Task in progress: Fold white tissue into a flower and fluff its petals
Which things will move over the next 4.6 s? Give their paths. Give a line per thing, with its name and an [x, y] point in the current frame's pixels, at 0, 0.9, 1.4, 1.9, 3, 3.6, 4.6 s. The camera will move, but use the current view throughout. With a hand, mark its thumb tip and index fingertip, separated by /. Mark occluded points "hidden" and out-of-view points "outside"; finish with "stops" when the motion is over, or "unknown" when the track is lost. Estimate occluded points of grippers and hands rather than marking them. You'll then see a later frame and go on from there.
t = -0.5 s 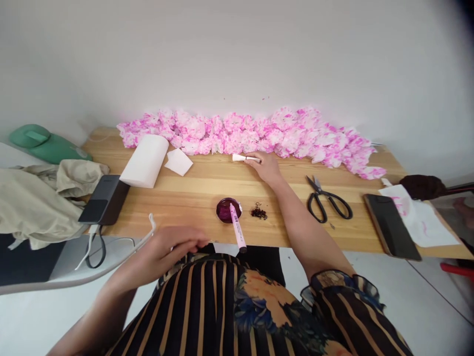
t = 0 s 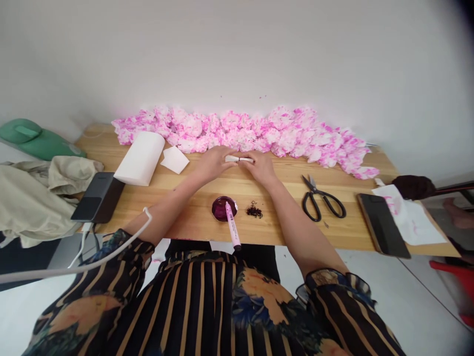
folded white tissue tied with a black band: [239, 159] [249, 151] [238, 140] [236, 148] [237, 147] [234, 150] [233, 144]
left hand: [234, 161]/[236, 153] [248, 127]/[253, 123] [234, 140]/[233, 133] [231, 149]/[230, 151] [230, 145]/[231, 147] [232, 149]/[232, 154] [229, 144]/[225, 143]
right hand: [239, 160]/[235, 157] [244, 150]/[242, 148] [240, 141]/[236, 139] [236, 148]/[235, 150] [237, 146]/[236, 147] [235, 148]/[234, 149] [241, 143]/[245, 141]

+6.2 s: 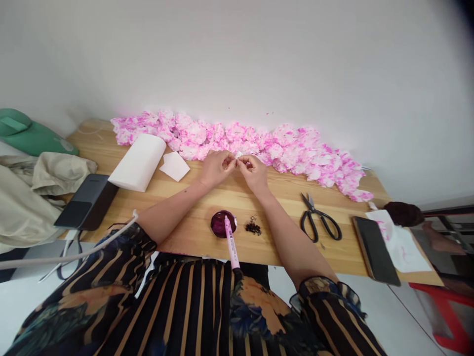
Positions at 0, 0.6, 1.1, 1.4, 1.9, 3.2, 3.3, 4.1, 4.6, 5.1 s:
left hand: [233, 162]/[233, 163] [229, 156]/[228, 157] [235, 160]/[232, 162] [235, 159]/[231, 160] [232, 155]/[229, 158] [235, 152]/[229, 153] [233, 153]/[228, 152] [231, 156]/[225, 159] [227, 154]/[224, 158] [231, 157]/[227, 160]
right hand: [238, 161]/[236, 163] [244, 156]/[243, 158] [241, 157]/[240, 159] [238, 160]/[236, 163] [243, 156]/[243, 157] [239, 150]/[235, 152] [237, 153]/[233, 154] [235, 156]/[236, 157] stops

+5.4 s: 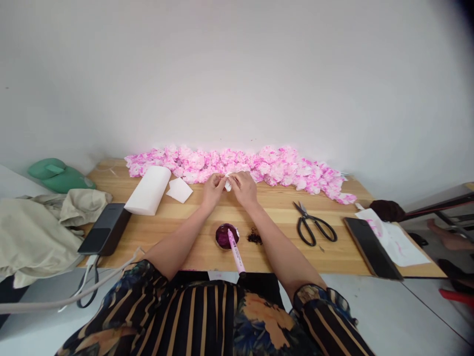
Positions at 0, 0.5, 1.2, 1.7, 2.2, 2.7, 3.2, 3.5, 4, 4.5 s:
right hand: [229, 177]/[228, 179] [233, 175]/[232, 176] [231, 177]/[230, 179] [230, 177]/[231, 183] [236, 171]/[231, 180] [231, 174]/[231, 182] [233, 173]/[231, 180] [229, 176]/[231, 183] [238, 170]/[233, 178] [230, 176]/[234, 185]

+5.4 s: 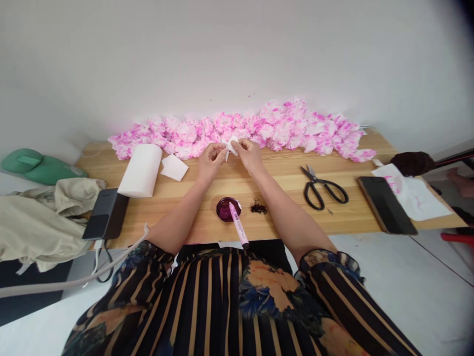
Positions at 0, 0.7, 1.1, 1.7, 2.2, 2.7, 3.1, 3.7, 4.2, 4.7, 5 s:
left hand: [230, 148]/[224, 150] [226, 150]/[223, 153] [222, 147]/[219, 152] [224, 150]/[223, 151] stops
right hand: [231, 139]/[239, 153] [232, 139]/[235, 144] [225, 149]/[223, 152] [227, 148]/[223, 149] [226, 150]/[222, 152] [226, 150]/[222, 153] [226, 150]/[223, 155] [228, 149]/[225, 155] stops

